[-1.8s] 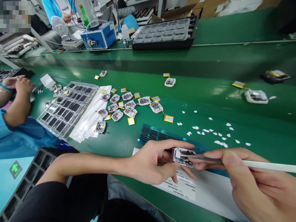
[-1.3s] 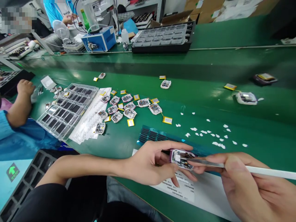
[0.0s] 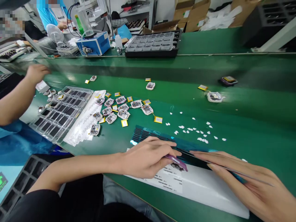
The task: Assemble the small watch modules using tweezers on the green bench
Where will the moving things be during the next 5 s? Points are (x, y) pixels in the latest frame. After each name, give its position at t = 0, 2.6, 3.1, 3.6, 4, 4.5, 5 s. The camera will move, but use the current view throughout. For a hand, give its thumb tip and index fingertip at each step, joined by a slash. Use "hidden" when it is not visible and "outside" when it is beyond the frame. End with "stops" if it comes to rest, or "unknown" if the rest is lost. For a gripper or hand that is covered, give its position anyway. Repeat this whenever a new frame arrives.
metal tweezers: (224, 167) hidden hidden hidden (204, 189) (202, 188) (232, 178)
purple watch module with battery: (177, 163) (134, 132) (137, 127) (144, 112) (127, 101) (106, 88) (106, 88)
white watch module with battery: (150, 86) (150, 86) (150, 86) (150, 86) (150, 86) (136, 85) (170, 145)
left hand: (173, 161)/(179, 163) (169, 139)/(149, 138) (169, 135)/(155, 133) (152, 115)/(145, 106) (126, 82)/(121, 79) (141, 85)/(138, 84) (180, 137)/(175, 137)

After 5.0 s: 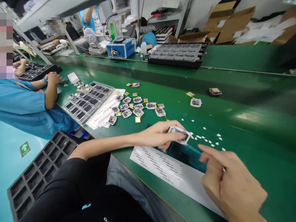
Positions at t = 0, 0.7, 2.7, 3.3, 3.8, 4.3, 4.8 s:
metal tweezers: (224, 168) (198, 163) (192, 166) (188, 173) (208, 164) (212, 160) (213, 158)
white watch module with battery: (179, 134) (176, 144) (173, 144) (173, 143) (178, 145) (179, 149) (183, 162)
left hand: (187, 135)/(183, 135) (178, 149)/(181, 151) (178, 150)/(179, 152) (182, 148)/(181, 152) (181, 149)/(184, 150) (185, 156)/(184, 155) (181, 163)/(181, 164)
right hand: (208, 155)/(203, 140) (185, 148)/(185, 135) (194, 158)/(184, 139) (190, 166)/(183, 143) (188, 149)/(186, 149) (183, 147)/(186, 155) unknown

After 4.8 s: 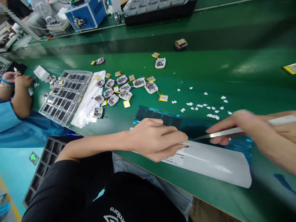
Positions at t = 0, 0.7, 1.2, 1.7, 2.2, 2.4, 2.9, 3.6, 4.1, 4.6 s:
metal tweezers: (222, 131) (222, 128) (217, 128) (229, 126) (251, 114) (238, 121) (224, 119) (227, 118) (231, 122) (244, 128)
white watch module with battery: (184, 144) (182, 142) (179, 139) (179, 137) (177, 124) (183, 132) (183, 136) (183, 135) (181, 133) (177, 113)
left hand: (182, 145)/(182, 143) (181, 145)/(181, 141) (181, 142)/(179, 139) (185, 139)/(180, 139) (182, 135)/(180, 118) (185, 145)/(193, 131) (187, 147)/(193, 132) (186, 147)/(192, 132) (183, 137)/(191, 128) (176, 112)/(180, 112)

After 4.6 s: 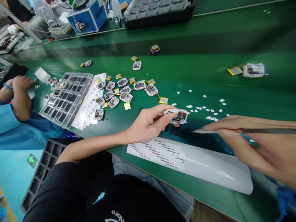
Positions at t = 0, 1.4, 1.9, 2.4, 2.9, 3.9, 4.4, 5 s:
metal tweezers: (243, 131) (242, 132) (246, 144) (205, 157) (198, 158) (207, 157) stops
white watch module with battery: (177, 116) (185, 146) (165, 104) (156, 108) (152, 112) (163, 114) (161, 115) (160, 116)
left hand: (176, 115)/(180, 115) (178, 141)/(179, 141) (169, 101)/(168, 109) (174, 107)/(156, 109) (183, 114)/(156, 115) (179, 117)/(173, 103) (176, 113)/(170, 106) (172, 112)/(169, 107)
right hand: (219, 132)/(205, 137) (215, 129)/(199, 125) (230, 141)/(216, 119) (212, 162)/(184, 139) (199, 155)/(181, 139) (200, 153)/(186, 137) (201, 148)/(187, 136) (203, 152)/(187, 139)

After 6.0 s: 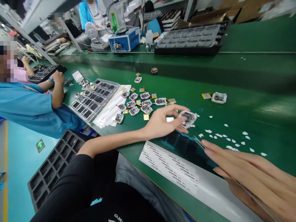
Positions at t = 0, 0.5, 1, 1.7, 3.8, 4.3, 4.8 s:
metal tweezers: (229, 178) (233, 191) (231, 191) (275, 178) (218, 171) (212, 181) (223, 204)
white watch module with battery: (187, 119) (149, 81) stops
white watch module with battery: (138, 80) (139, 78) (139, 76) (222, 163) (193, 144) (191, 145) (190, 150)
left hand: (189, 117)/(190, 111) (146, 76)/(141, 73) (141, 74)/(138, 73) (210, 156)/(211, 155) (197, 152)/(198, 146) (196, 156)/(196, 149) (203, 166)/(194, 154)
right hand: (224, 173)/(206, 154) (222, 171)/(215, 166) (210, 165)/(207, 161) (246, 160)/(251, 145) (226, 162)/(213, 143) (220, 175)/(202, 151) (209, 170)/(195, 147)

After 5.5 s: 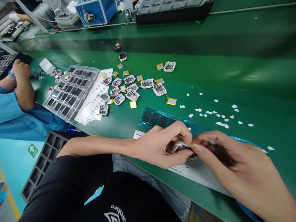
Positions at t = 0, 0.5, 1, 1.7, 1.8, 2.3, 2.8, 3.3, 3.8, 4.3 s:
metal tweezers: (220, 152) (232, 152) (253, 146) (216, 142) (220, 141) (245, 139) (238, 130) (237, 130) (240, 131) (256, 133)
white watch module with battery: (183, 149) (187, 146) (183, 143) (183, 142) (184, 142) (186, 142) (189, 145) (189, 146) (188, 145) (184, 120)
left hand: (191, 157)/(184, 144) (201, 156)/(194, 145) (189, 148)/(187, 145) (189, 146)/(187, 145) (189, 147)/(187, 145) (190, 152)/(201, 143) (192, 157)/(204, 143) (191, 158)/(206, 142) (192, 155)/(204, 140) (186, 122)/(195, 116)
right hand: (190, 143)/(192, 150) (198, 142)/(198, 148) (225, 140)/(216, 153) (203, 143)/(200, 160) (205, 142)/(202, 160) (238, 129)/(222, 146) (218, 125)/(204, 142) (216, 124)/(204, 141) (215, 124)/(202, 141) (228, 134)/(218, 143)

